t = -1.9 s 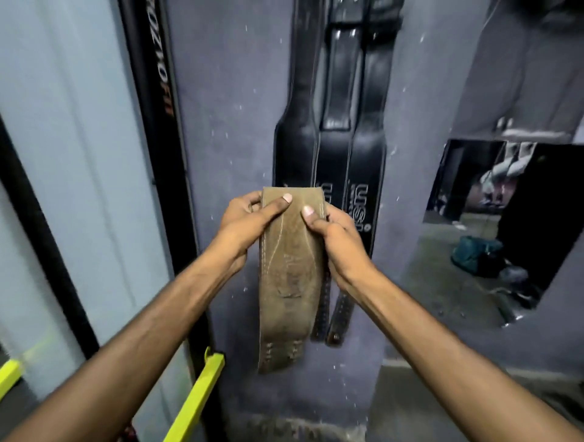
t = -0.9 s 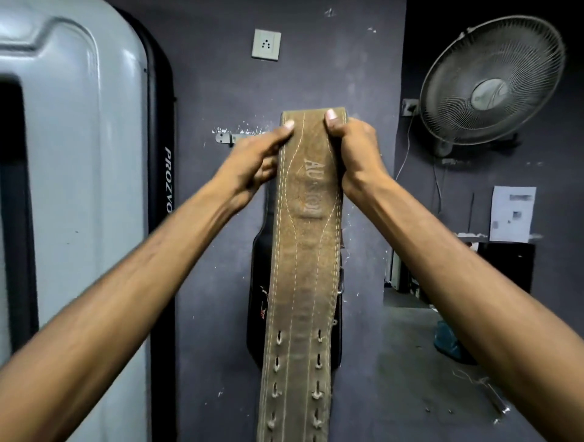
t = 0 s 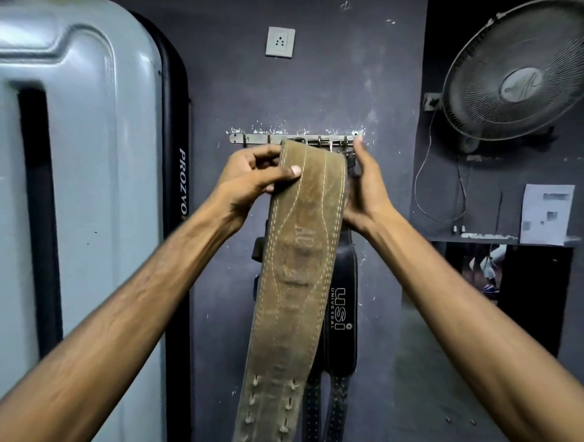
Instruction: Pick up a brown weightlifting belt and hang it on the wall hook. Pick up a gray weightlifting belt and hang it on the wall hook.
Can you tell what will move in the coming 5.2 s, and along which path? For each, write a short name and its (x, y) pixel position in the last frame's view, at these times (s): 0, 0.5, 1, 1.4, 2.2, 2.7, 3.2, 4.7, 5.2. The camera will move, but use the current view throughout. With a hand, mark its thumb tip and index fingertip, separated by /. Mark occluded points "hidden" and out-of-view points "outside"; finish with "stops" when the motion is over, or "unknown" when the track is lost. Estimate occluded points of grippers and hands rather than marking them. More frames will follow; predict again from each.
brown leather weightlifting belt: (292, 278) (231, 291) (132, 271) (187, 239) (268, 205) (266, 208) (262, 181) stops
left hand: (295, 174)/(297, 159) (262, 166)/(259, 173) (223, 173)/(239, 195) (245, 180)/(247, 178) (256, 157)/(256, 145) (255, 172)/(250, 146) (249, 215)/(240, 188) outside outside
right hand: (344, 132)/(310, 165) (288, 186)/(282, 181) (259, 179)/(256, 179) (258, 200)/(260, 189) (279, 157)/(285, 144) (279, 174)/(287, 152) (262, 209)/(272, 186) outside outside

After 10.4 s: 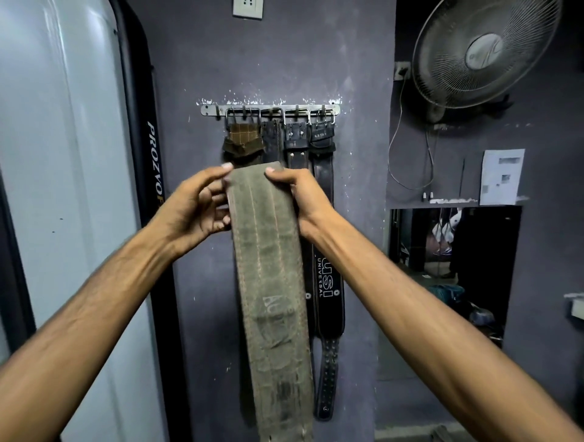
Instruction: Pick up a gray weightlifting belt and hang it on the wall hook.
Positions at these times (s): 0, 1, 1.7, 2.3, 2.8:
gray leather weightlifting belt: (272, 296) (266, 290) (272, 256) (218, 196) (220, 205)
left hand: (238, 173)/(250, 188) (244, 172)/(255, 199) (244, 186)/(248, 191) (216, 112)/(206, 105) (214, 127)/(202, 124)
right hand: (264, 178)/(255, 176) (278, 199)/(271, 197) (270, 185)/(270, 193) (231, 115)/(239, 108) (230, 131)/(237, 114)

